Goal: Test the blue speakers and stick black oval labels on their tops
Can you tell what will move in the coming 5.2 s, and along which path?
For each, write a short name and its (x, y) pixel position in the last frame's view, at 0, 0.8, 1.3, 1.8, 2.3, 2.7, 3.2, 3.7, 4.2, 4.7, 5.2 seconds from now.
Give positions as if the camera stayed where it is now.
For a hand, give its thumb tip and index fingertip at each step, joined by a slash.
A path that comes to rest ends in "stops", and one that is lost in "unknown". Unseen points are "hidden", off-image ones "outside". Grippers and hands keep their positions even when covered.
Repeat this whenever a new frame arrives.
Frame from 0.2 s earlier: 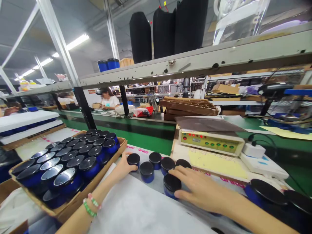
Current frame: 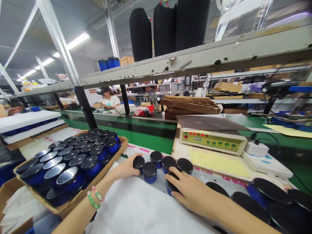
blue speaker with black top: (138, 164) (153, 173) stops
blue speaker with black top: (173, 184) (185, 186) stops
blue speaker with black top: (217, 190) (217, 190) (224, 200) (257, 218) stops
blue speaker with black top: (246, 203) (246, 209) (245, 213) (291, 233) stops
black charging cable: (295, 177) (295, 177) (295, 177) (295, 177) (295, 177) (295, 177) hidden hidden outside outside outside
left hand: (140, 174)/(143, 155) (166, 195)/(160, 164) (218, 216)/(230, 189) (234, 192)/(238, 169) (221, 197)/(222, 181) outside outside outside unknown
right hand: (177, 192)/(165, 179) (198, 196)/(188, 172) (255, 227)/(235, 193) outside/(300, 172) outside unknown

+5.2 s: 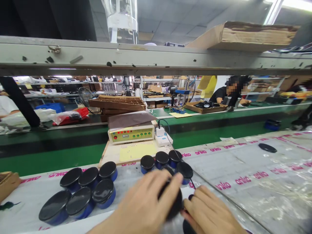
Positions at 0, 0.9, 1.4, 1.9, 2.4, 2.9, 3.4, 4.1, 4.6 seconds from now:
blue speaker with black top: (151, 184) (151, 184) (151, 184) (151, 184) (151, 184) (151, 184) (153, 184) (122, 195) (123, 193)
blue speaker with black top: (171, 198) (184, 175) (187, 176) (188, 165) (128, 172) (125, 172) (122, 172) stops
blue speaker with black top: hidden hidden hidden hidden (157, 161) (158, 160) (161, 152) (143, 165) (153, 162)
black charging cable: (184, 168) (207, 153) (211, 162) stops
left hand: (159, 190)/(174, 166) (194, 172)/(196, 154) (181, 161)/(180, 149) (175, 166)/(175, 147) (99, 169)/(102, 163) (131, 192)/(136, 178) (161, 194)/(156, 164) (114, 159)/(118, 160) (152, 171)/(161, 156)
right hand: (202, 204)/(198, 211) (211, 164)/(208, 165) (184, 180)/(177, 166) (193, 163)/(188, 157) (123, 167)/(122, 170) (156, 161)/(151, 153) (162, 149)/(158, 146) (124, 190)/(119, 182) (179, 189)/(169, 175)

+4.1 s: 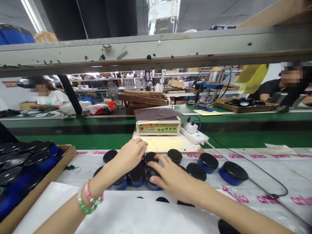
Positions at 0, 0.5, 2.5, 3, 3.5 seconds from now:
blue speaker with black top: (175, 157) (182, 157) hidden hidden hidden
black oval label: hidden hidden (170, 171) (154, 175) (154, 174)
left hand: (147, 147)/(149, 149) (180, 165)/(191, 152) (155, 194)/(145, 170) (159, 190)/(149, 167) (159, 188)/(149, 167)
right hand: (157, 176)/(152, 168) (213, 188)/(200, 172) (170, 159)/(172, 166) (159, 165)/(163, 174) (157, 165)/(162, 174)

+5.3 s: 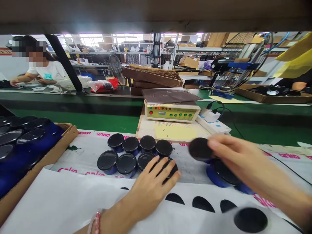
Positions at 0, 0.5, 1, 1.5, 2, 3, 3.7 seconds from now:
blue speaker with black top: hidden hidden hidden hidden hidden (227, 176) (240, 178)
white paper cover sheet: (88, 205) (88, 205) (88, 205) (88, 205) (88, 205) (146, 216) outside
left hand: (168, 180)/(179, 172) (172, 179)/(178, 171) (173, 177)/(179, 172) (172, 175)/(178, 169) (171, 179)/(179, 169) (185, 216)/(178, 226) outside

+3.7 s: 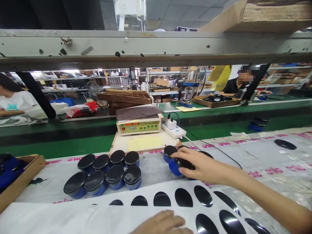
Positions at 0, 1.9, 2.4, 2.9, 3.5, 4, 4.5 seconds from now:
blue speaker with black top: (179, 166) (145, 156) stops
black oval label: hidden (205, 229) (193, 193) (184, 166) (145, 153) stops
left hand: outside/(191, 233) (163, 205)/(170, 184) outside/(172, 220) (142, 175)/(141, 153) (147, 164)/(142, 141) stops
right hand: (180, 168)/(170, 157) (199, 215)/(190, 218) unknown

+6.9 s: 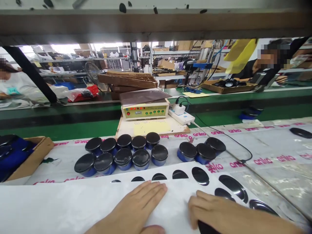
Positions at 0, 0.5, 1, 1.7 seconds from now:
black oval label: (207, 227) (177, 180) (159, 151) (159, 152)
left hand: outside/(170, 189) (162, 192)/(162, 164) (162, 165)/(152, 134) (162, 163)/(154, 136)

